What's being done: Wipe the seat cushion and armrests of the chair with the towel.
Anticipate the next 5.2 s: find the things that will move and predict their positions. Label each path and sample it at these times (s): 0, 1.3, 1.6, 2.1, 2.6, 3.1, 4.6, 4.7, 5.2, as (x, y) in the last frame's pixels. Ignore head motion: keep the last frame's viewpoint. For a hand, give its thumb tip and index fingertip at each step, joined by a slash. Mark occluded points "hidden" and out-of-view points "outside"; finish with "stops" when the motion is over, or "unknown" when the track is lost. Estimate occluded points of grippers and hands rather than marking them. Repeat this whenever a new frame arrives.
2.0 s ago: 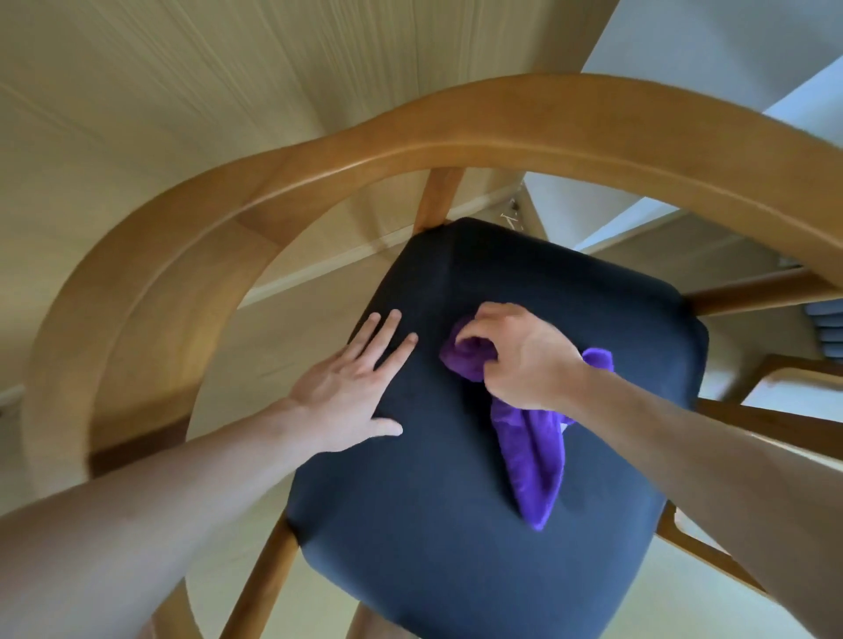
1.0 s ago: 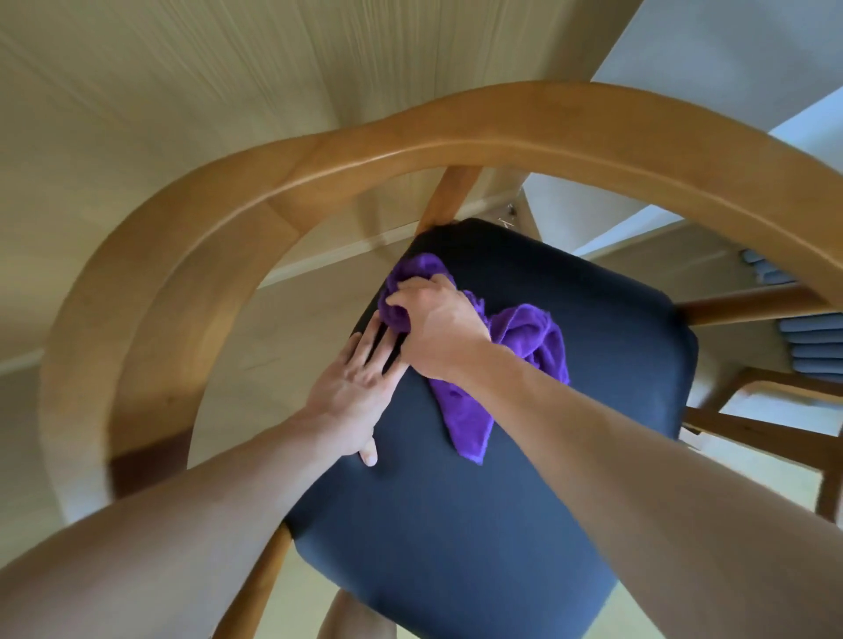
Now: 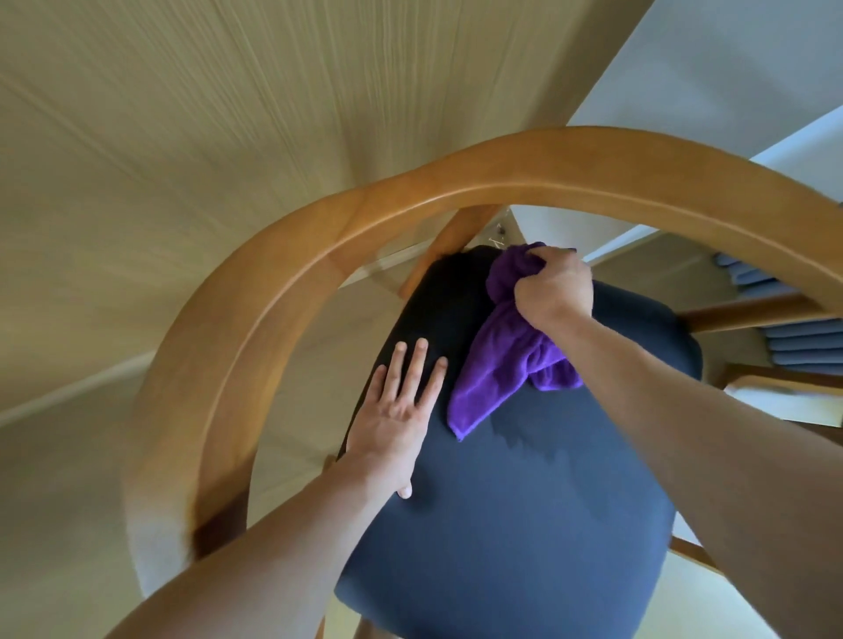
purple towel: (516, 340) (507, 416) (475, 437) (495, 379) (496, 445) (525, 501) (455, 383) (444, 412) (491, 401)
left hand: (413, 487)/(436, 352) (398, 511)/(412, 405) (401, 519)/(412, 404) (407, 541)/(412, 404) (395, 523)/(398, 414) (403, 540)/(395, 413) (389, 532)/(398, 439) stops
right hand: (534, 290)/(521, 268) (503, 366)/(489, 333) (449, 427)/(441, 372) (478, 332)/(468, 293) (474, 392)/(443, 362) (479, 461)/(458, 458) (438, 334)/(425, 288) (406, 366)/(377, 340) (514, 358)/(482, 336)

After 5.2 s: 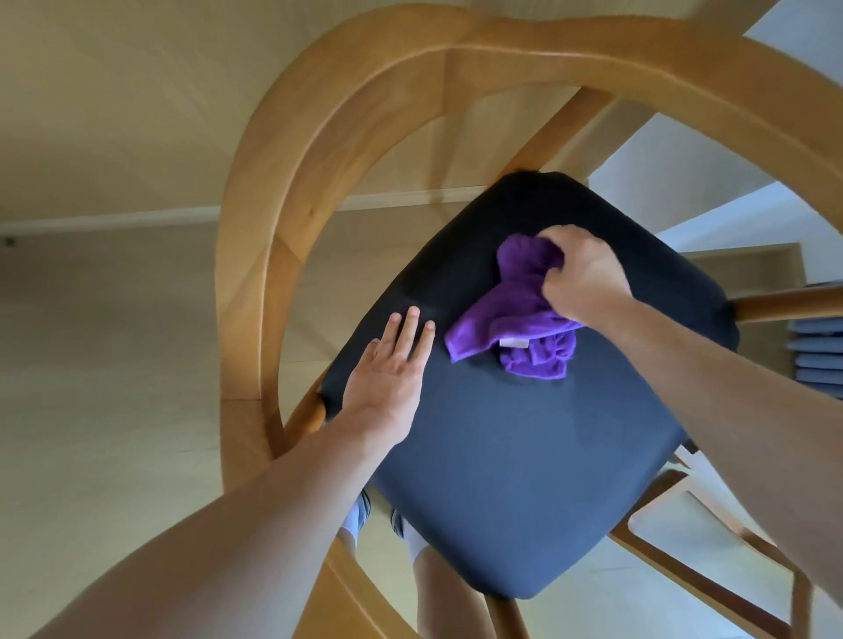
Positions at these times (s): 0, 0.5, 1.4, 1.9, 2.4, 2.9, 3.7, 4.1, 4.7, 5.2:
purple towel: (522, 310) (494, 387) (555, 516) (519, 486) (555, 431) (556, 429) (558, 433) (618, 487) (604, 499) (606, 466)
left hand: (393, 396)/(426, 314) (394, 408)/(428, 313) (401, 420)/(433, 312) (396, 424)/(430, 318) (408, 434)/(454, 347) (409, 451)/(452, 348) (407, 434)/(453, 346) (471, 439)/(477, 357) (519, 449)/(555, 340) (520, 446)/(558, 339)
right hand: (559, 273)/(534, 246) (465, 380)/(461, 346) (513, 483)/(499, 459) (511, 469)/(506, 432) (526, 413)/(537, 366) (577, 396)/(583, 347) (593, 439)/(590, 388) (675, 477)/(649, 424) (655, 480)/(629, 432) (633, 451)/(611, 407)

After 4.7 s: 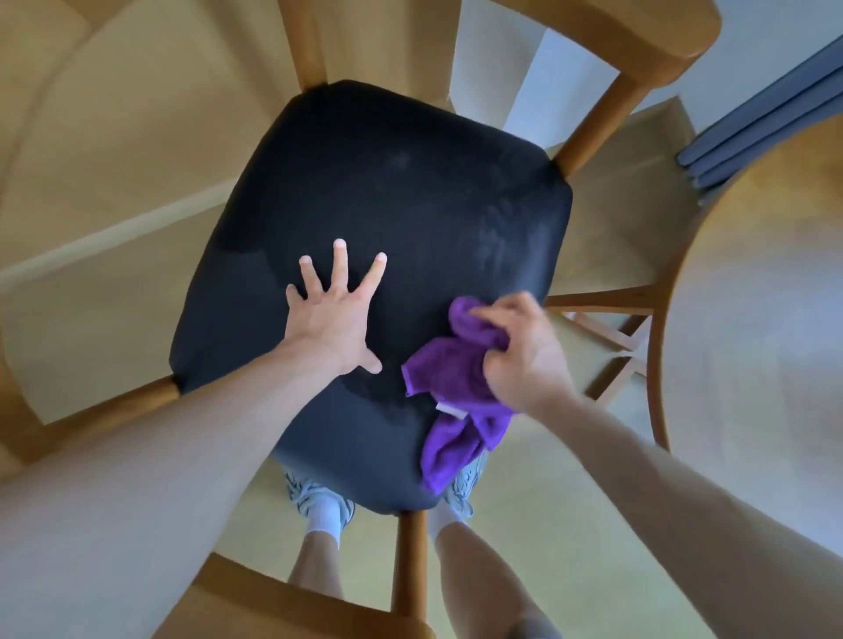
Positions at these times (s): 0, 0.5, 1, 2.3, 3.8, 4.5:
purple towel: (461, 386) (461, 354) (465, 334) (424, 302) (482, 365) (457, 422)
left hand: (380, 366)/(378, 247) (381, 363)/(380, 245) (381, 365)/(377, 248) (348, 321)/(345, 203) (411, 307)/(442, 200) (395, 365)/(453, 259)
right hand: (503, 351)/(473, 314) (479, 331)/(456, 297) (486, 305)/(470, 272) (440, 285)/(433, 275) (532, 332)/(529, 299) (496, 408)/(492, 370)

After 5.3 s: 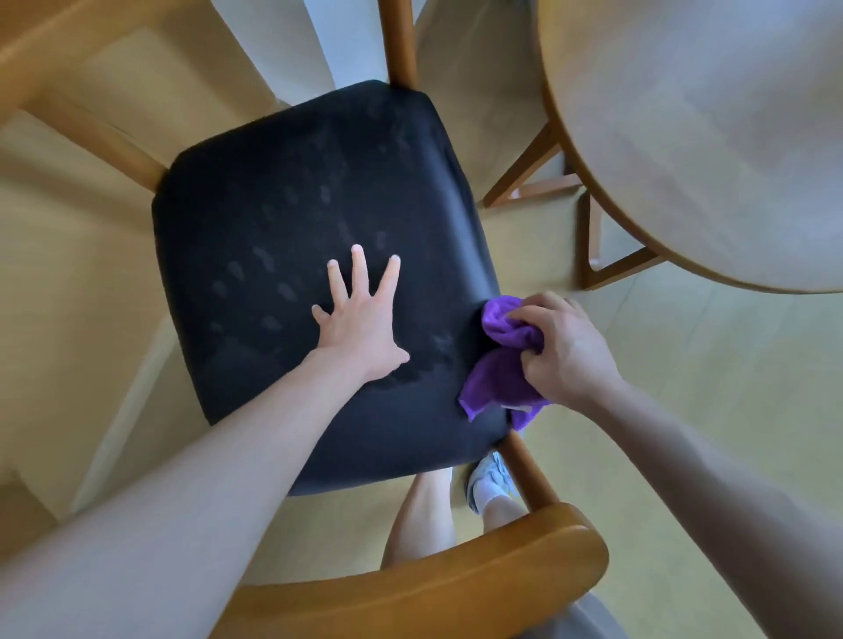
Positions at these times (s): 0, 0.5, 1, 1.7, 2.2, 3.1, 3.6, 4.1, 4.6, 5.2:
purple towel: (504, 366) (511, 420) (484, 402) (475, 411) (456, 411) (418, 432) (432, 442) (392, 429) (345, 364) (317, 366)
left hand: (402, 358)/(392, 255) (418, 419)/(408, 297) (416, 450)/(394, 333) (368, 442)/(338, 350) (360, 449)/(322, 354) (301, 435)/(244, 354) (316, 429)/(256, 346) (316, 435)/(253, 352) (298, 462)/(259, 435) (226, 574)/(248, 568)
right hand: (538, 351)/(506, 321) (519, 421)/(496, 417) (487, 412)/(466, 408) (475, 425)/(455, 416) (460, 411)/(449, 401) (375, 391)/(347, 384) (398, 423)/(380, 427) (384, 444)/(337, 406) (293, 371)/(252, 351) (265, 368)/(238, 344)

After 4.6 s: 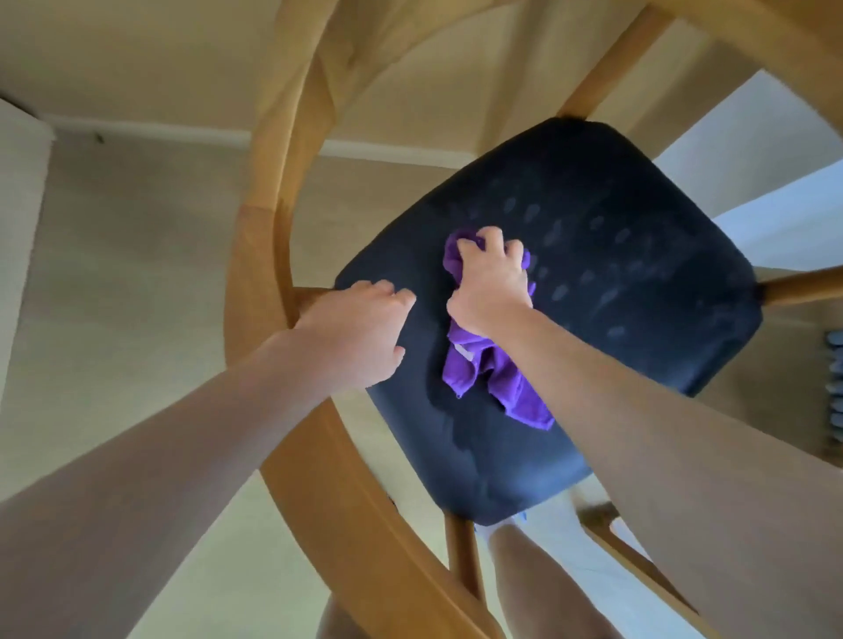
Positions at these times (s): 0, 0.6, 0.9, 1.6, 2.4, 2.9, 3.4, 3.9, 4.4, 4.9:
purple towel: (487, 340) (473, 314) (464, 380) (473, 320) (438, 299) (420, 276) (437, 329) (440, 302) (440, 326) (437, 303)
left hand: (402, 338)/(409, 292) (329, 331)/(327, 344) (330, 333)/(331, 339) (328, 335)/(328, 333) (319, 321)/(338, 265) (295, 310)/(302, 240) (298, 316)/(306, 254) (302, 313)/(312, 276) (307, 304)/(317, 287) (303, 300)/(308, 286)
right hand: (466, 296)/(466, 251) (456, 269)/(465, 236) (465, 342)/(438, 331) (459, 245)/(433, 231) (407, 289)/(400, 259) (406, 214)/(387, 205) (423, 287)/(393, 264) (403, 347)/(390, 362) (399, 388)/(383, 367) (352, 319)/(348, 280)

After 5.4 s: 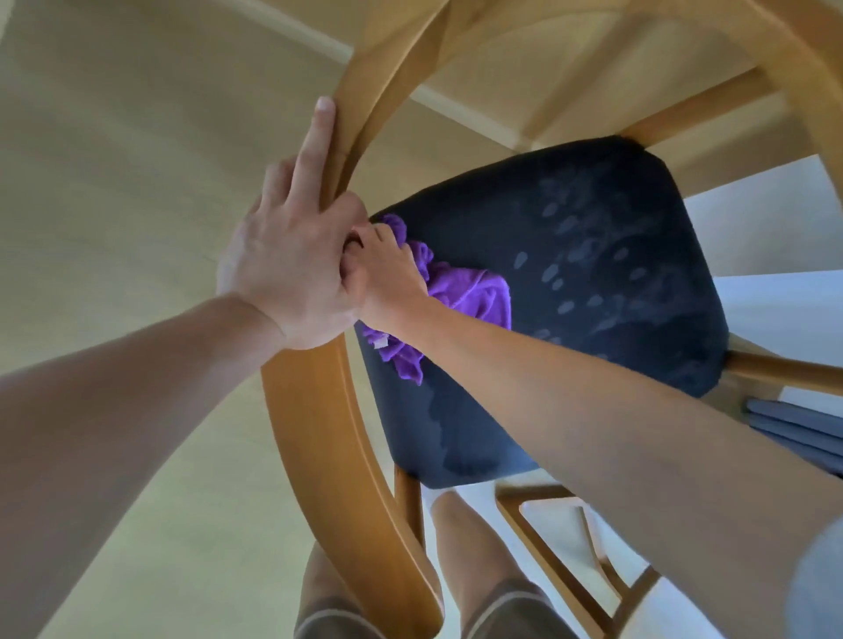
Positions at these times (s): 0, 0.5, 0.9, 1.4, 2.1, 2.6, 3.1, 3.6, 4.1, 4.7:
purple towel: (432, 296) (441, 328) (457, 365) (436, 350) (448, 390) (461, 413) (504, 416) (484, 422) (498, 457) (538, 412)
left hand: (348, 256)/(345, 239) (351, 254)/(354, 236) (346, 254)/(359, 238) (344, 248)/(344, 230) (349, 256)/(350, 199) (364, 374)/(360, 348) (359, 368)/(352, 345) (354, 372)/(345, 339) (380, 408)/(374, 388) (384, 409)/(379, 397)
right hand: (347, 275)/(340, 252) (372, 299)/(372, 279) (399, 422)/(389, 396) (379, 338)/(386, 290) (389, 416)/(374, 393) (409, 450)/(377, 413) (478, 496)/(470, 499) (474, 519)/(457, 506) (439, 499)/(426, 454) (567, 382)/(590, 367)

